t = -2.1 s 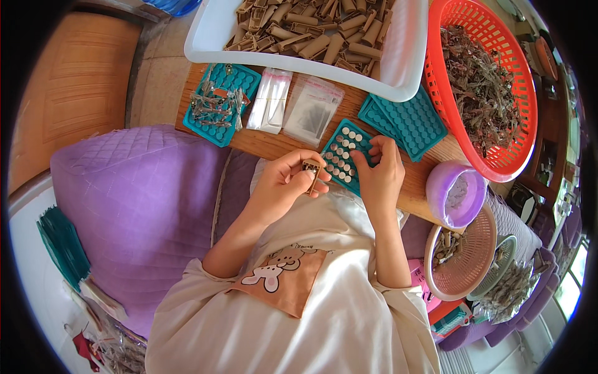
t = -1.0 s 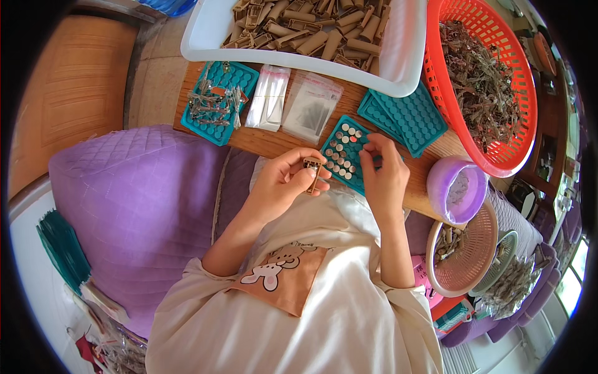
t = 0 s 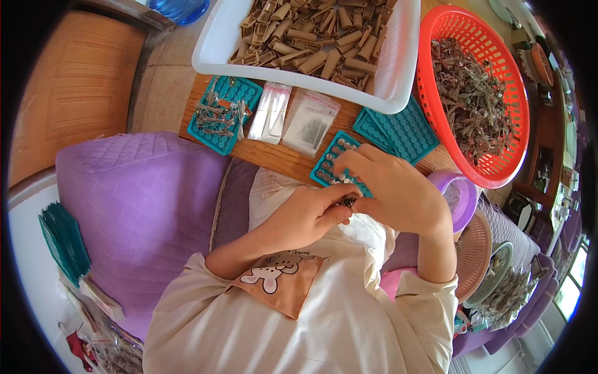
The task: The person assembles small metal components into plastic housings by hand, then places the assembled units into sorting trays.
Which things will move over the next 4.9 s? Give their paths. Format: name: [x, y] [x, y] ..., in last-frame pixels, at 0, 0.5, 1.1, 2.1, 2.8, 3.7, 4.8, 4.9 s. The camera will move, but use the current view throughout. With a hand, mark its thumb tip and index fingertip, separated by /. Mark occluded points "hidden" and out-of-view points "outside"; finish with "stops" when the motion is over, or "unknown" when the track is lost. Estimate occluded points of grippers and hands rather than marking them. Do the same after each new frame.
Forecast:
brown plastic housing half with metal insert: [348, 201] [335, 175] [348, 178] [352, 147] [379, 164] [368, 175] [374, 164] [374, 165]
brown plastic housing cover: hidden hidden hidden [398, 138] [392, 167] [376, 176] [378, 164] [378, 165]
left hand: [346, 209]/[352, 192] [339, 185]/[347, 174] [351, 197]/[360, 176] [341, 148]/[349, 115] [382, 184]/[383, 143] [370, 180]/[389, 169] [360, 146]/[382, 148] [360, 146]/[382, 149]
right hand: [358, 199]/[350, 172] [335, 16]/[330, 9] [334, 27]/[328, 23] [411, 153]/[389, 125] [389, 185]/[393, 163] [352, 189]/[364, 172] [446, 194]/[449, 183] [449, 195]/[450, 185]

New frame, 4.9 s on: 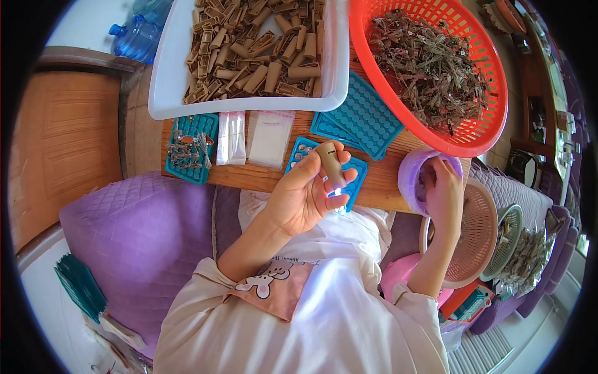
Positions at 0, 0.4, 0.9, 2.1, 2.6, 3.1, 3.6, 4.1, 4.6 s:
brown plastic housing half with metal insert: [330, 165] [347, 175] [347, 184] [348, 199] [359, 210] hidden hidden hidden hidden
brown plastic housing cover: [334, 165] [350, 174] [351, 184] [352, 200] [363, 211] hidden hidden hidden hidden
small clear plastic tab: hidden [428, 172] [361, 167] hidden hidden hidden hidden hidden hidden
brown plastic housing half: hidden hidden hidden hidden hidden hidden hidden [270, 35] [323, 99]
small metal LED component: hidden hidden hidden hidden hidden hidden [438, 59] [482, 37] [468, 82]
left hand: [309, 151]/[336, 147] [328, 157]/[352, 160] [329, 162]/[357, 169] [341, 178]/[360, 173] [361, 189]/[379, 189] [273, 39]/[263, 34] [271, 49]/[263, 40] [285, 44]/[285, 29] [360, 112]/[339, 112]
right hand: [432, 174]/[430, 163] [436, 172]/[433, 167] [369, 167]/[373, 165] [361, 186]/[364, 184] [377, 213]/[376, 196] [497, 220]/[501, 213] [459, 76]/[449, 62] [490, 34]/[487, 28] [470, 63]/[472, 59]

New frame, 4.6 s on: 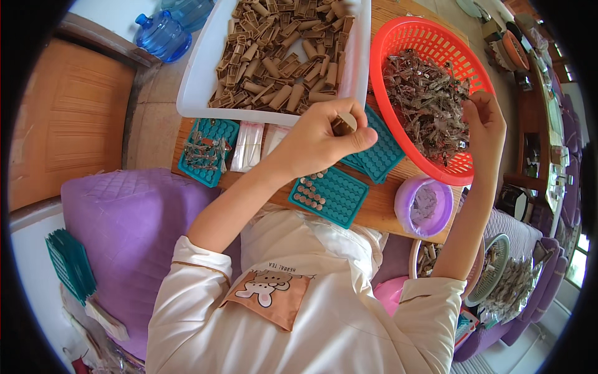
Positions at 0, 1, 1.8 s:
brown plastic housing half: [344, 123] [332, 201] [326, 213]
small metal LED component: [464, 120] [366, 204] [336, 218]
left hand: [374, 138]/[355, 136] [347, 200]/[361, 211] [329, 239]/[336, 199]
right hand: [469, 103]/[470, 100] [371, 213]/[379, 206] [339, 228]/[346, 223]

